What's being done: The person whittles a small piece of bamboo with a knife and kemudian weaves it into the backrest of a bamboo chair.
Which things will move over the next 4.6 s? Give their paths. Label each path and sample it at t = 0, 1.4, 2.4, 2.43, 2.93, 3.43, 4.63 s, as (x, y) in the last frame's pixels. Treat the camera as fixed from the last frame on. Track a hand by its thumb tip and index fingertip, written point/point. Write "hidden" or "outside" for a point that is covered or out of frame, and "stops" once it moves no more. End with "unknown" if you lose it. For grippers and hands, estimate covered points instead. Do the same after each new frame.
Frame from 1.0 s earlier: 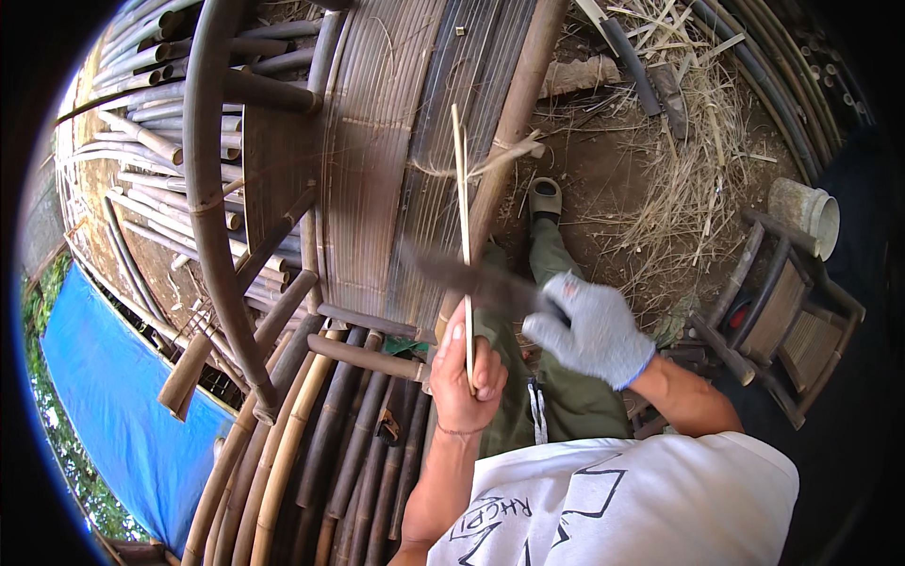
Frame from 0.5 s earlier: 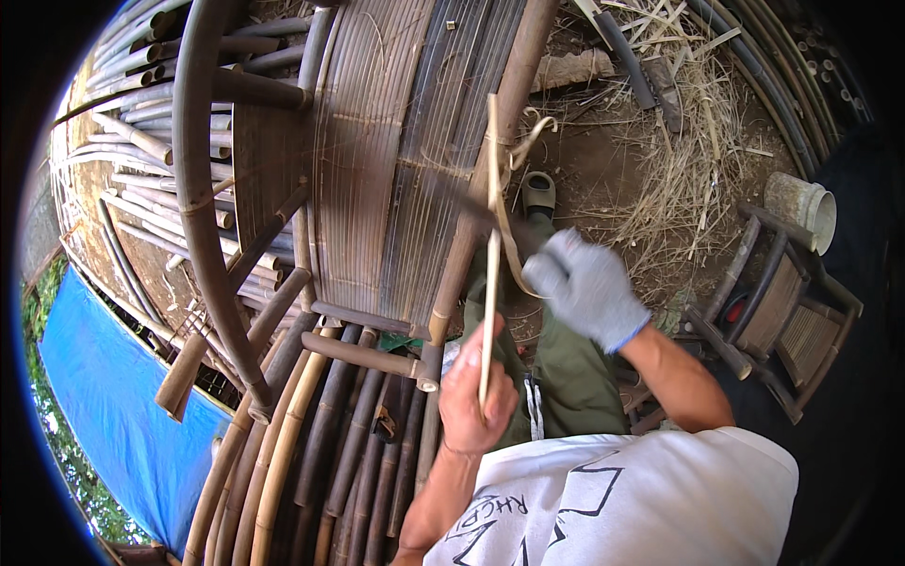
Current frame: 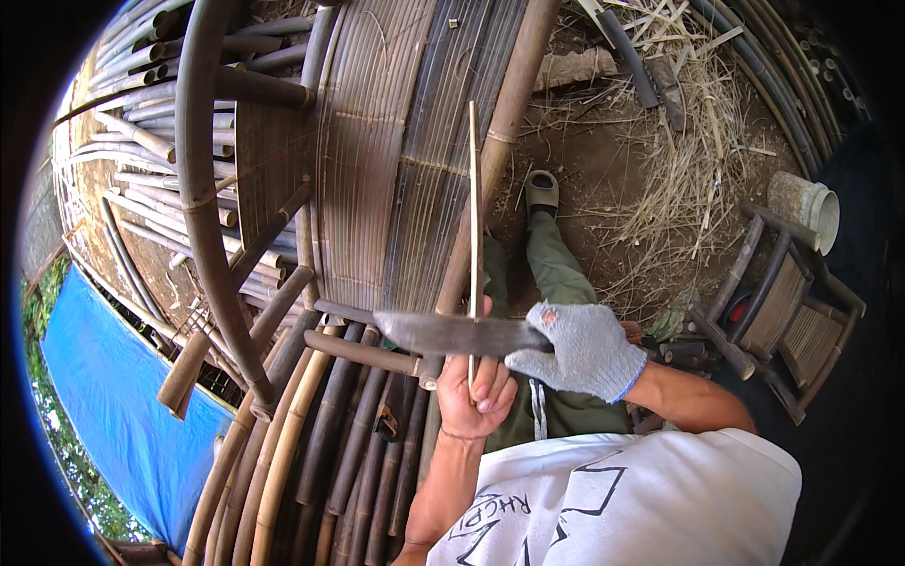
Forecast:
thin bamboo strip: (475, 248) (495, 259) (488, 262) (488, 261) (481, 263) (440, 360) (453, 257)
large knife with wooden handle: (488, 337) (525, 255) (501, 313) (492, 339) (508, 277) (537, 252) (486, 342)
left hand: (462, 337)/(481, 302) (474, 353)/(492, 322) (466, 364)/(489, 337) (465, 364)/(488, 341) (464, 363)/(490, 335) (503, 305)/(499, 287) (459, 346)/(470, 318)
right hand: (510, 361)/(545, 334) (546, 295)/(564, 292) (522, 347)/(554, 326) (520, 357)/(551, 332) (533, 314)/(553, 309) (517, 277)/(515, 297) (509, 356)/(534, 335)

